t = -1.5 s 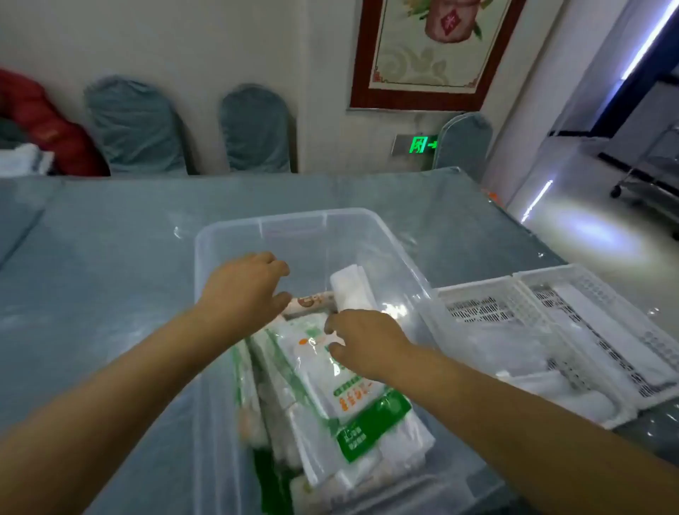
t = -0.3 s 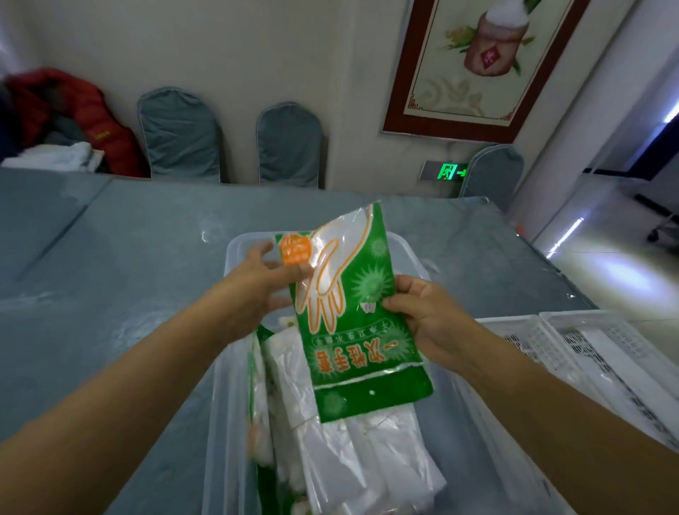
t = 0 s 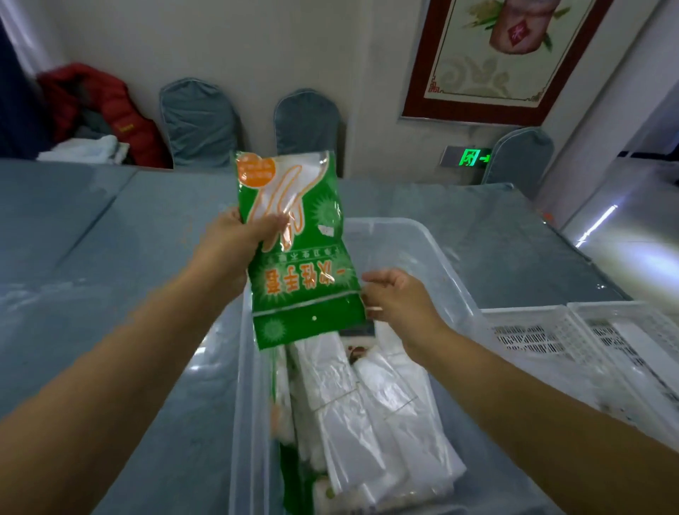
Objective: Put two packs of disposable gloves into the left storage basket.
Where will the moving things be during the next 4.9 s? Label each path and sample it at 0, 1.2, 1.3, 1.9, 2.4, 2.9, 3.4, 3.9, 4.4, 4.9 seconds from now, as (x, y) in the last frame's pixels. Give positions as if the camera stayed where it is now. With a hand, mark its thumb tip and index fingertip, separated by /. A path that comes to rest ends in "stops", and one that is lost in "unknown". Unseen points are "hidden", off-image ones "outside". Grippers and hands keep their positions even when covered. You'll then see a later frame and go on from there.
green disposable glove pack: (298, 250) (297, 258) (324, 266) (380, 261) (395, 254) (453, 275) (507, 269) (544, 265) (572, 262) (528, 305)
green disposable glove pack: hidden (422, 224) (427, 226) (437, 278) (436, 293) (491, 224) (646, 277) (653, 259) (582, 284) (563, 330)
bunch of loose clear plastic: (547, 387) (547, 387) (547, 387) (547, 387) (547, 387) (547, 387) (547, 387) (547, 387) (554, 393) (561, 409)
left hand: (285, 221)/(284, 215) (286, 219)/(288, 220) (314, 226)/(318, 229) (414, 273)/(403, 257) (389, 244)/(406, 249) (424, 181)/(460, 193) (609, 252)/(609, 249) (576, 310)/(544, 298) (556, 372)/(537, 342) (571, 380)/(540, 376)
right hand: (359, 289)/(359, 281) (450, 238)/(456, 233) (457, 240)/(462, 236) (458, 244)/(448, 207) (440, 257)/(453, 237) (509, 188)/(516, 205) (630, 244)/(615, 243) (628, 262)/(640, 250) (581, 288)/(595, 272) (550, 326)/(540, 306)

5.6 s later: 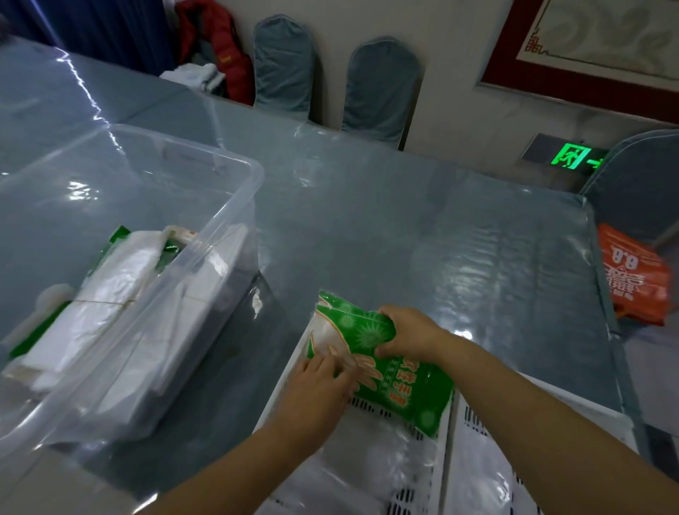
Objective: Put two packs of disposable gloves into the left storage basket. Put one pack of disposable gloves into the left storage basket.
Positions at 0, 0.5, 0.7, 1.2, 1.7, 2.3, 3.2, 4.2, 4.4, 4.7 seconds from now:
green disposable glove pack: (366, 319) (377, 318) (380, 319) (386, 321) (388, 322) (387, 322) hidden hidden hidden hidden
green disposable glove pack: hidden hidden hidden hidden hidden hidden hidden (53, 292) (53, 292) (74, 275)
left hand: (348, 386)/(359, 360) (323, 400)/(347, 346) (324, 402)/(348, 340) (325, 373)/(350, 314) (322, 361)/(347, 304) (324, 361)/(338, 306) (54, 255)/(70, 233) outside outside outside
right hand: (372, 354)/(374, 325) (397, 325)/(406, 303) (426, 333)/(426, 332) (432, 363)/(448, 357) (443, 353)/(450, 355) (449, 349)/(449, 346) (200, 251)/(188, 239) (72, 320)/(78, 303) (59, 302)/(77, 293) (69, 291)/(67, 288)

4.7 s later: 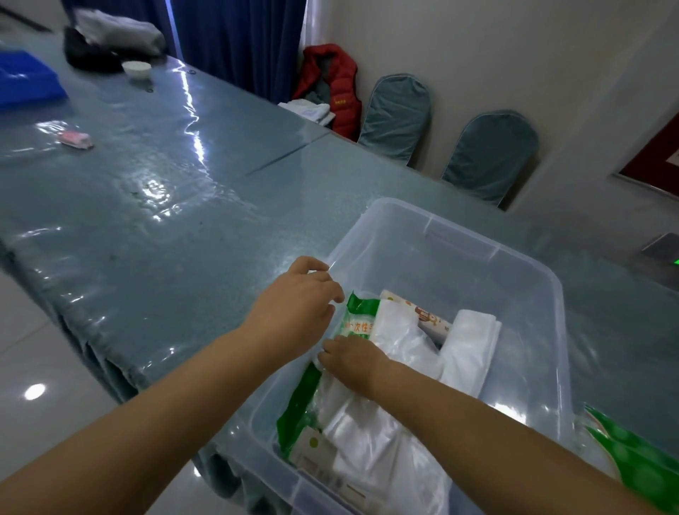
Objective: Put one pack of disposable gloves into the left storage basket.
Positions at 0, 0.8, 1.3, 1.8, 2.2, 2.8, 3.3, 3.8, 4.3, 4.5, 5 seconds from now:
green disposable glove pack: (342, 345) (522, 288) outside outside outside outside outside outside stops
banded bundle of white plastic bags: (380, 391) (398, 395) stops
left hand: (332, 297)/(347, 288) (459, 283)/(458, 313) outside outside outside outside outside outside outside outside/(671, 493) outside
right hand: (337, 362)/(327, 355) (533, 304)/(532, 291) outside outside outside outside outside outside outside outside outside

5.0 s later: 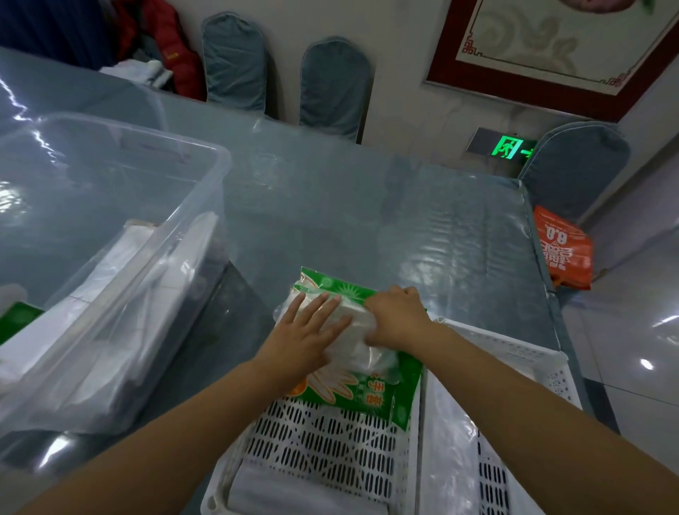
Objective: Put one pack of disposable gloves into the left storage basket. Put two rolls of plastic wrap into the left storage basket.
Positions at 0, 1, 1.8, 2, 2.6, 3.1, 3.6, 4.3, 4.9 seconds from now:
bunch of loose clear plastic: (345, 338) (345, 333) (347, 328) (352, 328) (346, 321) (347, 322) (340, 323) stops
left hand: (331, 356)/(351, 311) (331, 359)/(337, 293) (314, 352)/(307, 287) (319, 372)/(338, 324) (316, 356)/(327, 310) (318, 354)/(327, 310) (201, 249)/(209, 223) outside outside
right hand: (360, 336)/(366, 316) (355, 380)/(365, 320) (366, 305)/(373, 308) (369, 292)/(370, 292) (348, 332)/(350, 298) (355, 334)/(359, 301) (271, 247)/(261, 232) (40, 268)/(48, 267) outside

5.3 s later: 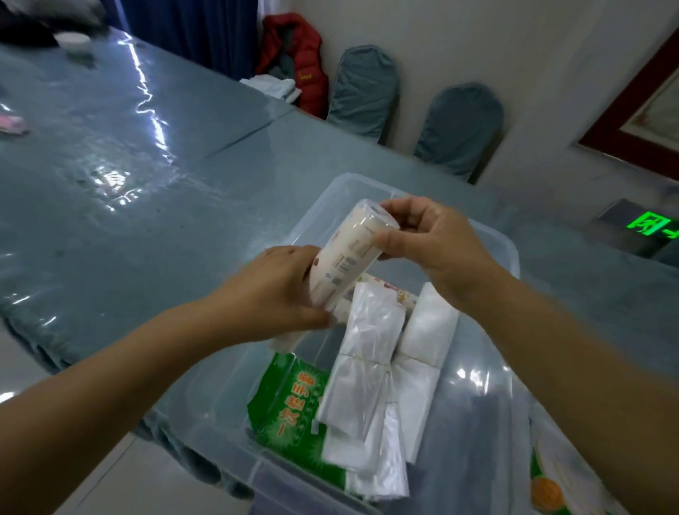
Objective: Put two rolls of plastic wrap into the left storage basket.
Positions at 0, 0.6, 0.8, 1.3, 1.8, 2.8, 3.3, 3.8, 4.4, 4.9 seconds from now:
printed roll of plastic wrap: (337, 271) (318, 224) (319, 224) (324, 225) (513, 232) (568, 464) outside outside outside outside
printed roll of plastic wrap: (390, 292) (360, 277) (378, 289) (383, 257) (583, 283) outside outside outside outside outside
left hand: (339, 321)/(326, 276) (335, 247)/(322, 220) (333, 248)/(320, 217) (338, 254)/(323, 226) (539, 293)/(517, 246) outside/(642, 509) outside outside/(591, 512) outside/(600, 514) outside/(665, 500)
right hand: (372, 242)/(371, 217) (364, 271)/(363, 279) (356, 278)/(356, 275) (372, 249)/(391, 240) (649, 267)/outside outside outside outside outside (674, 514)/(658, 509)

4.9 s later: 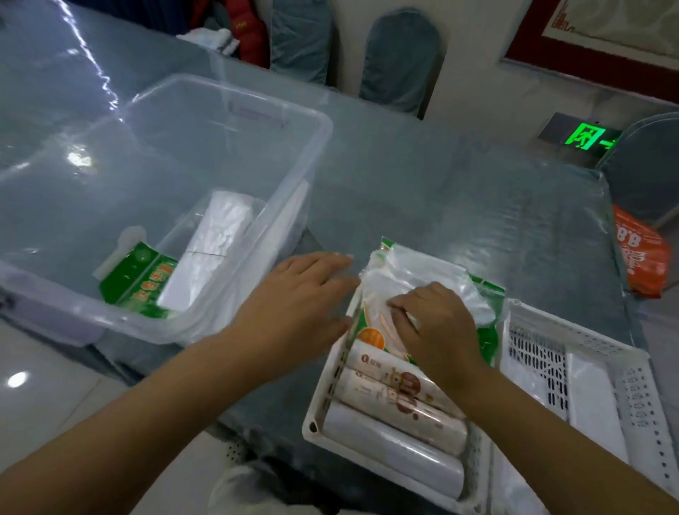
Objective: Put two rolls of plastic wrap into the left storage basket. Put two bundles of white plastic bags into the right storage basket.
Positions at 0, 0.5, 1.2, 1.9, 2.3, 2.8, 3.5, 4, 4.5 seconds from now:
banded bundle of white plastic bags: (209, 253) (209, 253) (196, 247) (233, 127) (232, 125) (236, 129) (267, 101) (398, 180) (601, 338)
banded bundle of white plastic bags: (224, 299) (224, 299) (224, 299) (224, 299) (224, 299) (214, 274) (160, 57) (366, 159) (607, 335)
banded bundle of white plastic bags: (183, 307) (183, 307) (183, 307) (187, 256) (164, 249) (150, 234) (150, 234) (150, 234) hidden
left hand: (351, 321)/(359, 278) (75, 178)/(84, 149) (78, 175)/(99, 156) (197, 243)/(221, 248) (210, 235)/(228, 245) (209, 246)/(229, 250) (164, 66)/(166, 61) (360, 147)/(355, 140) (590, 339)/(567, 293)
right hand: (397, 304)/(394, 307) (174, 151)/(172, 157) (193, 219)/(191, 219) (228, 124)/(232, 124) (232, 124)/(238, 125) (233, 122)/(238, 124) (236, 71)/(250, 71) (431, 134)/(394, 145) (615, 335)/(622, 325)

